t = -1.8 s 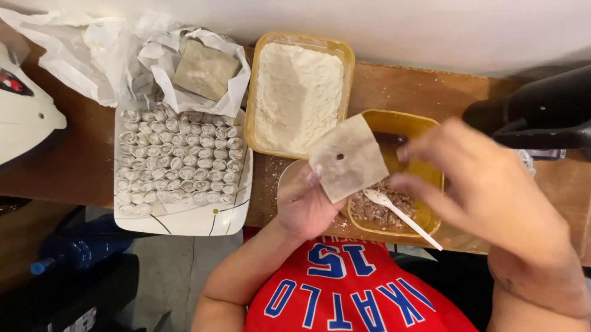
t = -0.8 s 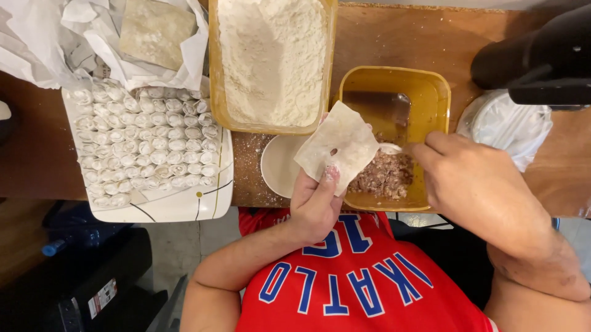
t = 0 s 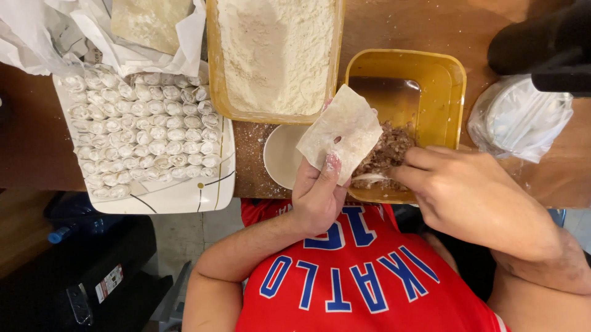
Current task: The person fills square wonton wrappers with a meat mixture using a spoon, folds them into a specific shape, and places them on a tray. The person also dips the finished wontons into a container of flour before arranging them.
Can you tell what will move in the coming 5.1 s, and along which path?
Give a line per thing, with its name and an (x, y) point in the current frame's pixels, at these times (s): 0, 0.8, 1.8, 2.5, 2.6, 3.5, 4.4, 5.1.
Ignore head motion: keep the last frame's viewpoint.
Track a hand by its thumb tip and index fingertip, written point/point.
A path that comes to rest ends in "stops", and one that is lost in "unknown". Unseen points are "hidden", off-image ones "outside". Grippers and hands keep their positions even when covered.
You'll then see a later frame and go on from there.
square wonton wrapper: (340, 136) (328, 135) (329, 125) (324, 121) (320, 118) (334, 149) (332, 138) (324, 136)
white plastic spoon: (390, 180) (392, 160) (421, 169) (377, 160) (396, 158) (383, 182) (386, 172) (398, 188)
left hand: (335, 160)/(335, 121) (323, 162)/(319, 125) (298, 137)/(323, 102) (286, 127)/(318, 98) (280, 127)/(308, 98) (303, 157)/(325, 129) (296, 145)/(331, 115) (284, 144)/(321, 108)
right hand: (422, 186)/(402, 180) (435, 167)/(391, 157) (448, 173)/(426, 160) (426, 183)/(388, 158) (445, 176)/(405, 157) (410, 183)/(380, 185) (402, 173)/(388, 164) (448, 189)/(406, 184)

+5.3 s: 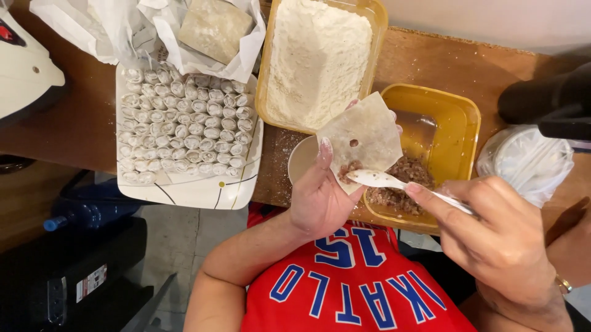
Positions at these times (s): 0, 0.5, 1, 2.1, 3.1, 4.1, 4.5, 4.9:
square wonton wrapper: (360, 142) (350, 136) (322, 133) (330, 140) (329, 147) (321, 153) (320, 151) (316, 151)
white plastic spoon: (410, 187) (398, 188) (427, 185) (443, 209) stops
left hand: (327, 145)/(358, 122) (360, 182)/(352, 133) (328, 179)/(325, 111) (306, 168)/(320, 125) (322, 167)/(330, 112) (268, 157)/(335, 110) (269, 157)/(329, 127) (265, 165)/(329, 113)
right hand: (454, 202)/(416, 186) (421, 197)/(404, 186) (450, 202)/(434, 187) (353, 218)/(350, 206) (347, 167)/(347, 156) (339, 189)/(333, 175) (331, 188)/(327, 166) (337, 173)/(324, 161)

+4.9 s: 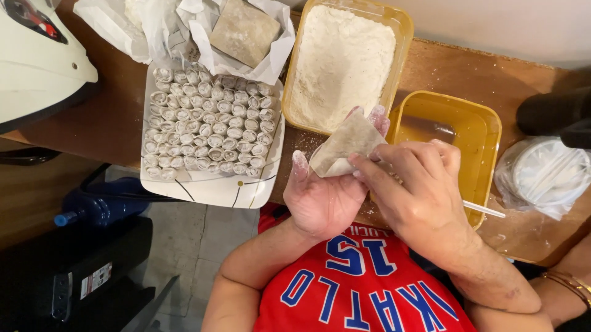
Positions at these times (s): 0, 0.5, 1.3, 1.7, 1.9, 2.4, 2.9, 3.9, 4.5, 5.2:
square wonton wrapper: (347, 148) (338, 162) (335, 174) (334, 174) (336, 173) (342, 173) (347, 176) (365, 176) (367, 182) (363, 181)
left hand: (298, 159)/(359, 112) (294, 155)/(354, 116) (293, 166)/(365, 130) (280, 169)/(357, 131) (280, 170)/(359, 130) (315, 194)/(366, 141) (330, 182)/(353, 137) (339, 186)/(330, 151) (351, 190)/(335, 155) (349, 194)/(331, 156)
right hand: (367, 169)/(355, 157) (357, 184)/(353, 172) (345, 194)/(346, 180) (351, 187)/(342, 174) (346, 188)/(346, 174) (360, 180)/(355, 170) (372, 177)/(368, 169) (390, 169)/(419, 135) (387, 174)/(416, 170) (379, 170)/(412, 161)

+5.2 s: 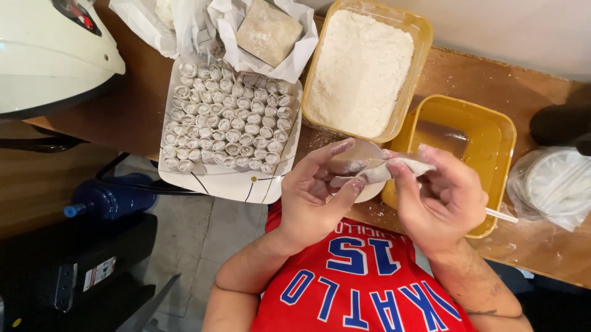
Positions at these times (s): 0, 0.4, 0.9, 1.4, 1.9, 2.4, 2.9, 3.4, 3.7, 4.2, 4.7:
square wonton wrapper: (380, 172) (387, 172) (380, 193) (374, 186) (377, 186) (371, 175) (371, 183) (389, 184) (403, 188) (377, 182) (302, 146)
left hand: (364, 184)/(350, 147) (360, 182)/(346, 153) (357, 193)/(350, 171) (360, 188)/(341, 161) (346, 208)/(355, 160) (359, 180)/(348, 145) (358, 179)/(362, 149) (379, 181)/(381, 142) (378, 195)/(377, 140) (373, 202)/(357, 145) (311, 164)/(280, 120)
right hand: (395, 162)/(428, 152) (439, 180)/(443, 148) (402, 197)/(399, 180) (385, 192)/(388, 163) (396, 181)/(395, 161) (383, 191)/(394, 168) (376, 201)/(393, 167) (390, 200)/(411, 157) (402, 202)/(416, 155) (379, 179)/(380, 169) (339, 195)/(346, 183)

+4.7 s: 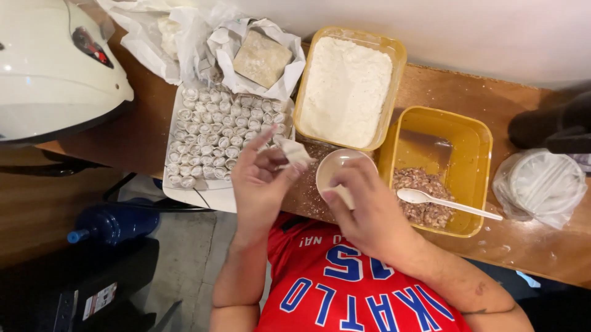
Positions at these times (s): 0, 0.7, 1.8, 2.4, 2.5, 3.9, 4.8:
square wonton wrapper: (294, 152) (289, 152) (354, 188) (357, 189) (361, 188) (345, 106) hidden
left hand: (302, 168)/(272, 130) (301, 169)/(266, 124) (358, 208)/(338, 142) (358, 197)/(346, 140) (365, 210)/(355, 146) (352, 105)/(358, 94) (356, 116)/(344, 107)
right hand: (329, 194)/(335, 183) (323, 196)/(333, 186) (369, 184)/(393, 167) (373, 196)/(404, 172) (376, 192)/(407, 170) (585, 239)/outside (511, 227)/(516, 223)

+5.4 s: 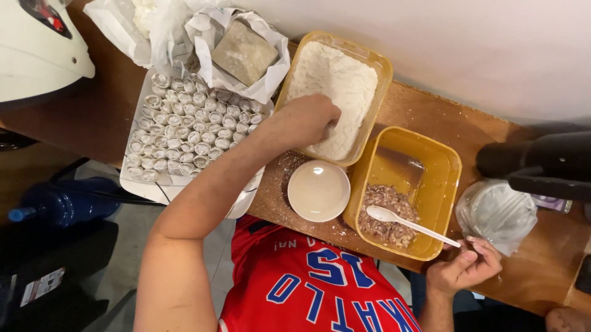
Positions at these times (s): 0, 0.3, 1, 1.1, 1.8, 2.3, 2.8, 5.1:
square wonton wrapper: hidden hidden hidden hidden hidden (339, 105) (297, 115) hidden
left hand: (319, 128)/(327, 130) (323, 108)/(333, 105) (320, 102)/(332, 95) (316, 101)/(331, 96) (337, 110)/(343, 108) (334, 106)/(355, 89) (297, 119)/(312, 94) (294, 149)/(297, 126)

